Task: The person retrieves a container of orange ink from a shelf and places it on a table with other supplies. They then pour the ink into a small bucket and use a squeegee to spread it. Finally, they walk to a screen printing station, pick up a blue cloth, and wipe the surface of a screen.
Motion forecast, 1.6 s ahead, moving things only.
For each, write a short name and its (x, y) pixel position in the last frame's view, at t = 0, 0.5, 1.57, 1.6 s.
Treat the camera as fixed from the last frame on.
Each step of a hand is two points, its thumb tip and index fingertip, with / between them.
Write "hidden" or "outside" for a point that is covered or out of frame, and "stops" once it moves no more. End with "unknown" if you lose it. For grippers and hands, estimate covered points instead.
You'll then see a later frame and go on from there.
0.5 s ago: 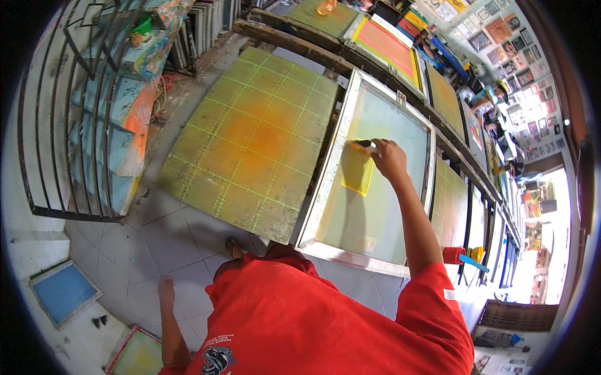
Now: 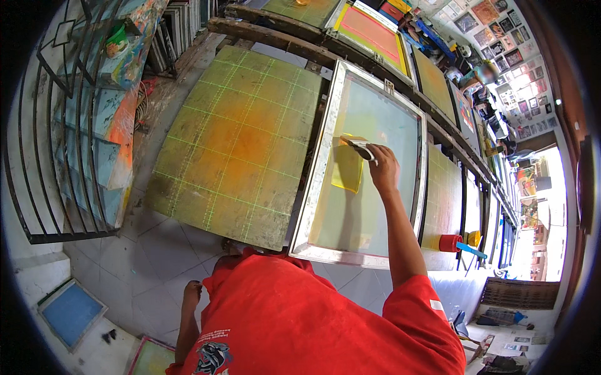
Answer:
small ink squeegee: (361, 149) (362, 151) (352, 139) (350, 139)
left hand: (200, 284)/(201, 286) (186, 280)/(187, 281) (194, 278)/(195, 278) (194, 278)/(194, 278)
right hand: (374, 157)/(370, 146) (377, 160)/(370, 152) (363, 146)/(361, 137) (362, 146)/(360, 138)

